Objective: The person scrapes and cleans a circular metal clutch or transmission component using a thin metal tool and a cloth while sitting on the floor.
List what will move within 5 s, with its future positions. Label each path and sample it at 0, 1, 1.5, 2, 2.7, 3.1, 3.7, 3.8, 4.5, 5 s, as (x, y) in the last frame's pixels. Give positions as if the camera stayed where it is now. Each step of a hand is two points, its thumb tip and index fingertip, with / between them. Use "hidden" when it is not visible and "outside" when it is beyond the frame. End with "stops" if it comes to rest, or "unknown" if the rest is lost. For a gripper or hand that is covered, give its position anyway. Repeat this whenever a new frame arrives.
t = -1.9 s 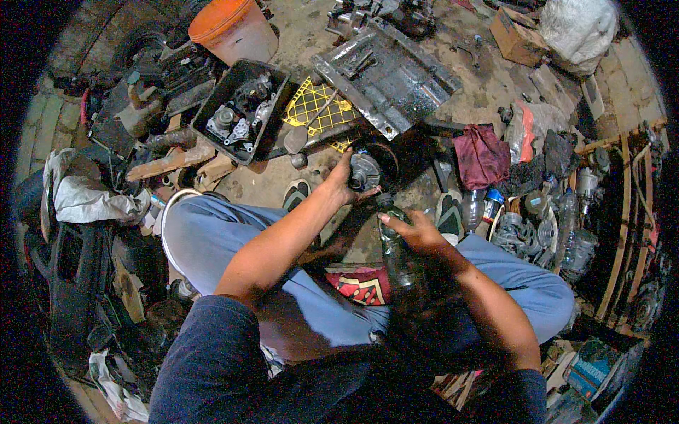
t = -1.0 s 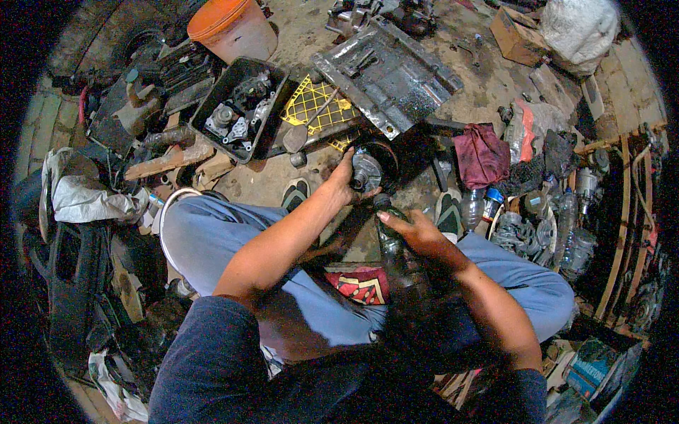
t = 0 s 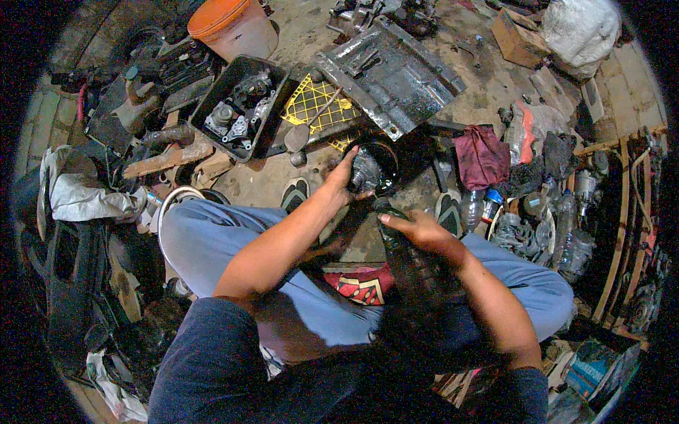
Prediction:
circular metal component with central tube: (367, 173) (364, 172) (362, 172) (364, 185) (367, 186) (366, 182) (370, 174) (375, 176) (379, 142) (387, 134)
dark plastic bottle: (406, 257) (428, 186) stops
thin metal scraping tool: hidden (412, 223) (412, 223) hidden hidden hidden (405, 169) (412, 169) (435, 136) (439, 120)
left hand: (356, 147)/(371, 159) (349, 146)/(366, 158) (345, 149)/(365, 159) (352, 159)/(370, 174) (358, 161)/(375, 176) (354, 158)/(369, 171) (354, 148)/(378, 160) (356, 147)/(382, 162) (375, 161)/(345, 120) (377, 151)/(374, 104)
right hand: (384, 217)/(390, 218) (429, 193)/(440, 173) (427, 210)/(440, 194) (416, 225)/(413, 218) (404, 222)/(403, 215) (383, 226)/(379, 212) (397, 178)/(406, 158) (396, 181)/(406, 157) (405, 136)/(414, 134) (412, 119)/(415, 124)

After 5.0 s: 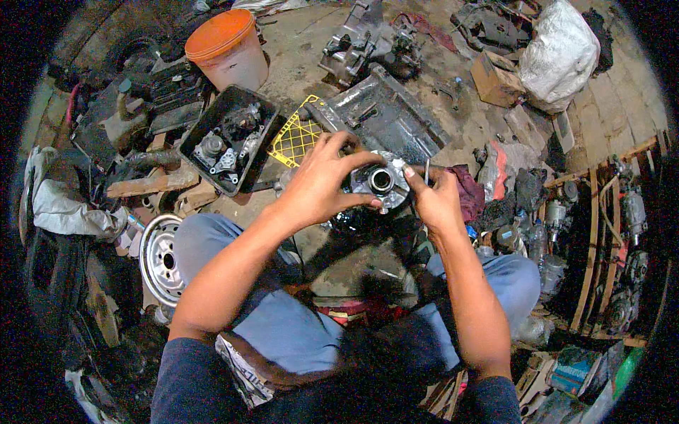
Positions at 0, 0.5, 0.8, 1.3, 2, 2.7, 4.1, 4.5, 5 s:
circular metal component with central tube: (381, 182) (383, 168) (378, 171) (380, 171) (380, 173) (374, 169) (345, 159) stops
thin metal scraping tool: (428, 172) (455, 135) (444, 160) (422, 174) (425, 184) (419, 177) (380, 168) (379, 176) (381, 165)
left hand: (373, 199)/(372, 156) (368, 174)/(378, 151) (373, 170)/(381, 148) (369, 178)/(383, 149) (366, 171)/(378, 149) (374, 175)/(378, 147) (345, 138)/(354, 138) stops
right hand: (403, 169)/(404, 173) (468, 114)/(463, 134) (445, 160)/(437, 165) (414, 179)/(407, 172) (410, 190)/(404, 185) (404, 183)/(401, 174) (369, 174)/(365, 165) (367, 181)/(362, 172) (364, 176)/(364, 168)

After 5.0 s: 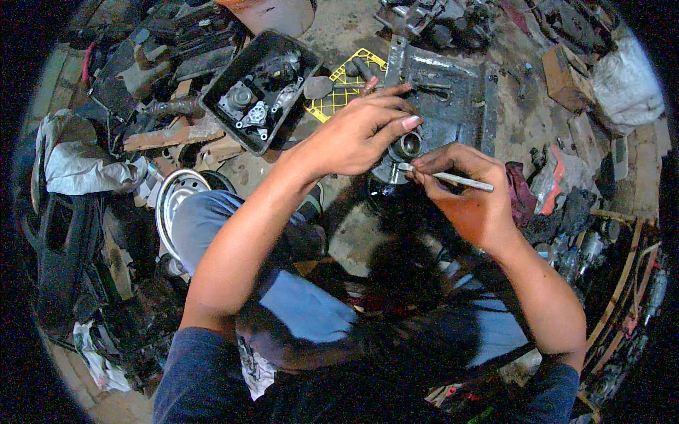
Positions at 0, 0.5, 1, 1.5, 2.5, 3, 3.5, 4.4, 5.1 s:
thin metal scraping tool: (447, 177) (443, 185) (448, 178) (445, 181) (438, 186) (442, 181) (434, 195) (432, 188) (427, 209)
right hand: (422, 183)/(424, 175) (418, 183)/(420, 173) (420, 183)/(425, 176) (421, 182)/(424, 173) (416, 180)/(413, 174) (414, 179)/(417, 168) (409, 185)/(413, 176) (411, 173)/(416, 173) (404, 189)/(411, 192)

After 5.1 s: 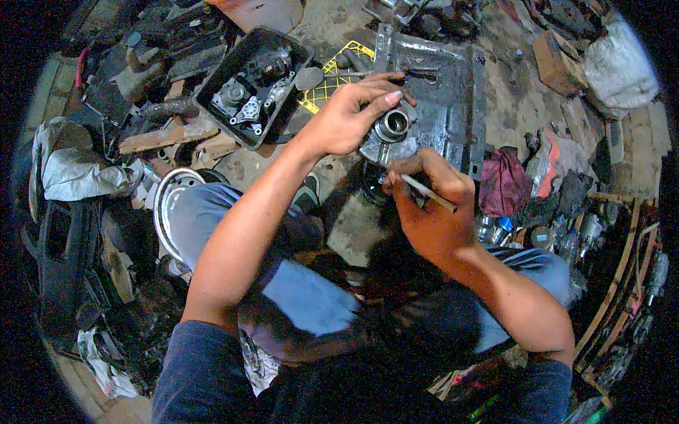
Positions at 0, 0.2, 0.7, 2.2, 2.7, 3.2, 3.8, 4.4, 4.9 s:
circular metal component with central tube: (389, 134) (394, 134) (395, 134) (398, 137) stops
thin metal scraping tool: (421, 189) (435, 178) (436, 167) (435, 183) (417, 202) (437, 161) (440, 173) (440, 164) (450, 158)
right hand: (397, 170)/(404, 172) (409, 164)/(419, 164) (415, 160)/(416, 151) (420, 178)/(413, 163) (411, 195)/(398, 168) (416, 164)/(409, 164) (421, 168)/(421, 159) (410, 160)/(409, 158) (419, 150)/(416, 157)

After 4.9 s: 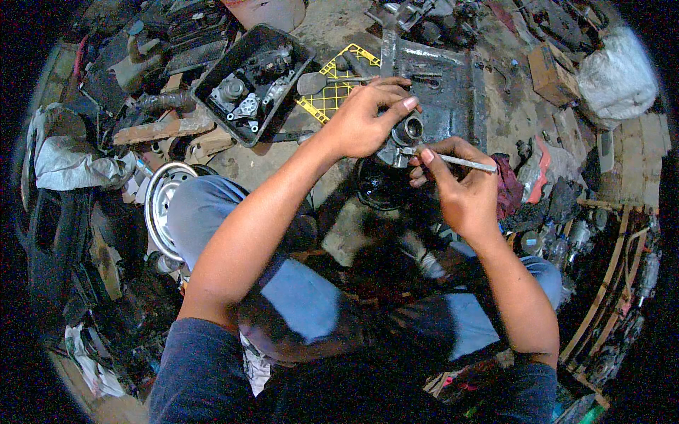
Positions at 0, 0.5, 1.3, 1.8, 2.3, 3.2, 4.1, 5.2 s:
circular metal component with central tube: (403, 139) (403, 140) (405, 138) (407, 139) (412, 140) (417, 147) stops
thin metal scraping tool: (450, 159) (447, 160) (445, 152) (448, 149) (477, 159) (459, 192) (458, 195) (451, 202)
left hand: (414, 105)/(411, 108) (413, 106)/(409, 106) (415, 106)/(411, 106) (418, 107)/(412, 107) (419, 107)/(414, 109) (427, 115)/(423, 115) stops
right hand: (421, 150)/(417, 157) (419, 153)/(415, 160) (420, 152)/(415, 158) (421, 150)/(419, 158) (449, 146)/(444, 152) (438, 184)/(440, 175) (441, 181)/(438, 174) (432, 185)/(427, 170)

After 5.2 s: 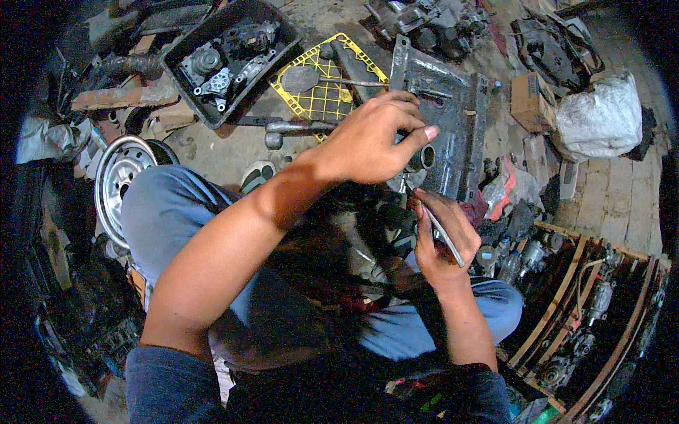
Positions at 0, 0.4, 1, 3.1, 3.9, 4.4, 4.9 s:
thin metal scraping tool: (439, 228) (443, 224) (446, 225) (449, 224) (458, 234) (445, 234) (433, 232)
right hand: (421, 207)/(421, 193) (428, 206)/(427, 194) (429, 206)/(430, 198) (427, 204)/(430, 198) (433, 212)/(426, 206) (429, 217)/(436, 211) (416, 209)/(426, 207)

